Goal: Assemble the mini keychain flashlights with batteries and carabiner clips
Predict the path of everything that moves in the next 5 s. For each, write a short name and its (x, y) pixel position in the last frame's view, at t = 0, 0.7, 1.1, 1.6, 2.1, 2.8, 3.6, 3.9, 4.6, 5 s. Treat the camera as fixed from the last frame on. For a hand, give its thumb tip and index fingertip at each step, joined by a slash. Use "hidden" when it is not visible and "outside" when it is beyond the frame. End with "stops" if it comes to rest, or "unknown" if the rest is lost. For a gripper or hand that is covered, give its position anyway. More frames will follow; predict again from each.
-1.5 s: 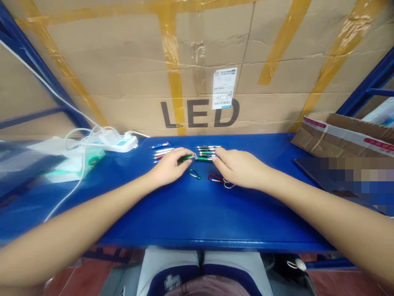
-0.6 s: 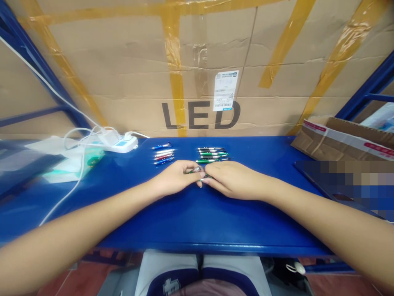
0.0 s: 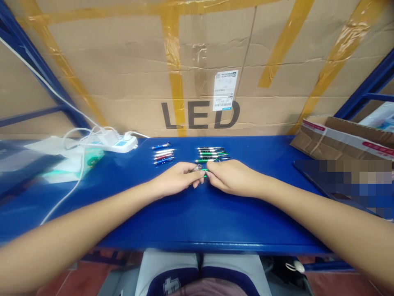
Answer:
green mini flashlight: (195, 175) (198, 182) (206, 161) stops
green carabiner clip: (204, 173) (204, 162) (211, 163) (219, 163) hidden hidden hidden hidden hidden hidden
blue mini flashlight: (164, 161) (164, 161) (164, 161) hidden hidden (180, 163) (192, 167) (192, 166) (193, 174) (193, 179)
blue carabiner clip: hidden hidden (210, 173) (210, 173) (210, 173) (205, 168) (203, 169) (205, 173) (205, 170) (206, 165)
left hand: (208, 173)/(201, 183) (212, 165)/(205, 176) (204, 163)/(202, 169) (191, 167)/(193, 162) (165, 162)/(167, 151) (178, 164)/(177, 164) (210, 169)/(197, 175) (207, 165)/(193, 175) (204, 164)/(201, 178) (206, 162)/(204, 175)
right hand: (207, 175)/(212, 177) (209, 165)/(212, 166) (211, 160)/(212, 165) (224, 161)/(230, 170) (217, 167)/(216, 170) (207, 170)/(213, 172) (204, 170)/(205, 168) (201, 178)/(207, 180) (207, 175)/(212, 178) (207, 166)/(212, 173)

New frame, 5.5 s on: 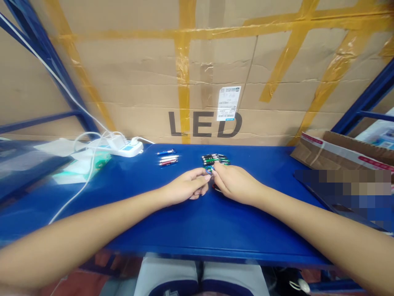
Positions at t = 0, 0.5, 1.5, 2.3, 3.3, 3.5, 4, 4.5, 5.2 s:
blue mini flashlight: (199, 178) (199, 172) hidden (213, 167) stops
blue carabiner clip: (210, 171) (213, 168) (217, 176) (226, 169) hidden hidden hidden hidden hidden
silver mini flashlight: (169, 157) (169, 157) (169, 157) hidden (172, 157) (171, 156) (193, 155) (198, 169) (201, 170)
silver carabiner clip: (231, 187) (231, 187) (231, 187) (231, 187) (225, 179) (220, 176) (208, 166) (207, 178) (208, 177)
left hand: (216, 174)/(210, 182) (208, 162)/(206, 173) (205, 181)/(211, 178) (179, 160)/(179, 161) (174, 160)/(169, 160) (174, 159)/(169, 160) (197, 155)/(192, 161) (206, 173)/(198, 180) (208, 172)/(203, 180)
right hand: (213, 174)/(215, 177) (215, 172)/(219, 178) (222, 176)/(220, 173) (235, 179)/(235, 179) (233, 185)/(237, 185) (224, 178)/(228, 177) (210, 173)/(216, 169) (206, 183)/(210, 186) (210, 180)/(215, 183)

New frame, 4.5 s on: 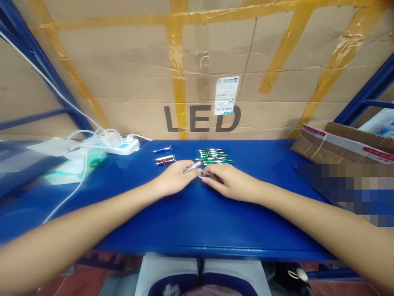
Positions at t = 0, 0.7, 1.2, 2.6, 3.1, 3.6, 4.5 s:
silver mini flashlight: (194, 166) (198, 166) (206, 173) (190, 166) (200, 172) (204, 166) (204, 166)
silver carabiner clip: (205, 174) (206, 173) (208, 164) (204, 170) (213, 171) hidden hidden
red carabiner clip: (218, 185) (218, 185) (218, 185) (218, 185) (218, 185) (218, 185) (209, 180)
left hand: (203, 169)/(195, 176) (206, 169)/(201, 177) (207, 170)/(204, 188) (196, 166)/(195, 166) (195, 174)/(204, 170) (174, 158)/(178, 152) (177, 161)/(175, 161)
right hand: (203, 179)/(208, 182) (208, 176)/(213, 179) (211, 168)/(215, 172) (217, 165)/(225, 175) (216, 173)/(217, 174) (215, 175)/(218, 174) (209, 179)/(215, 181)

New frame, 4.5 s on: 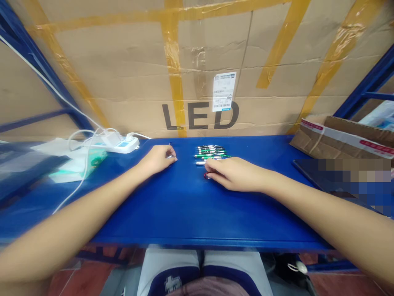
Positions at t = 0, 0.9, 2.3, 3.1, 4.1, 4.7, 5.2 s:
silver mini flashlight: hidden (190, 167) (192, 180) (191, 178) (192, 178) (193, 180) (191, 171)
red carabiner clip: (207, 176) (208, 172) (205, 168) (206, 167) (206, 166) (206, 164) (206, 163)
left hand: (176, 158)/(174, 159) (204, 168)/(203, 172) (205, 171)/(199, 187) (208, 164)/(202, 184) (210, 165)/(206, 180) (211, 163)/(207, 175) (204, 157)/(203, 170)
right hand: (208, 175)/(214, 177) (204, 177)/(208, 177) (207, 171)/(212, 172) (207, 171)/(212, 171) (208, 171)/(212, 172) (205, 171)/(210, 170) (207, 167)/(212, 171)

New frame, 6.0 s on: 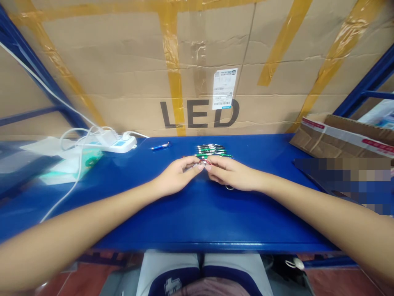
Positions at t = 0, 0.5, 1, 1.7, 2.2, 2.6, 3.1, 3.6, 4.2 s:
red carabiner clip: (209, 163) (210, 163) (213, 168) (219, 165) hidden hidden hidden hidden hidden
silver carabiner clip: (230, 187) (230, 187) (230, 187) (227, 184) (220, 176) (214, 170) (207, 162) (204, 167) (203, 175)
left hand: (206, 165)/(206, 168) (202, 168)/(203, 165) (196, 171)/(199, 169) (181, 165)/(182, 154) (179, 168)/(181, 152) (177, 163)/(179, 147) (193, 162)/(198, 152) (202, 160)/(199, 172) (208, 166)/(194, 177)
right hand: (203, 166)/(212, 175) (207, 161)/(218, 171) (213, 168)/(222, 175) (227, 188)/(231, 184) (214, 180)/(221, 184) (207, 171)/(212, 173) (204, 163)/(207, 167) (204, 161)/(212, 171) (204, 181)/(206, 183)

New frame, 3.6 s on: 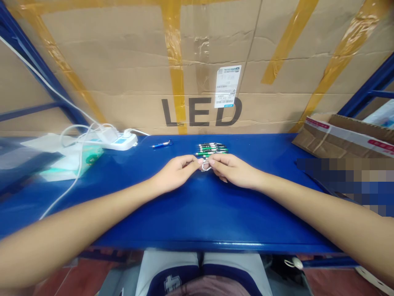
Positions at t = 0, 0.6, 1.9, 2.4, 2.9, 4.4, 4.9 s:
red mini flashlight: (197, 164) (196, 165) hidden (194, 178) (200, 175) (204, 165) (202, 164)
silver carabiner clip: (206, 166) (205, 174) (205, 165) (206, 163) (221, 173) hidden hidden
left hand: (204, 159)/(201, 171) (210, 165)/(196, 176) (207, 167)/(203, 183) (206, 159)/(205, 173) (204, 179)/(208, 174) (207, 175)/(212, 147) (214, 169)/(215, 163)
right hand: (206, 160)/(213, 170) (205, 180)/(207, 182) (208, 171)/(212, 173) (209, 169)/(213, 170) (218, 174)/(224, 179) (215, 174)/(216, 175) (217, 157)/(217, 159)

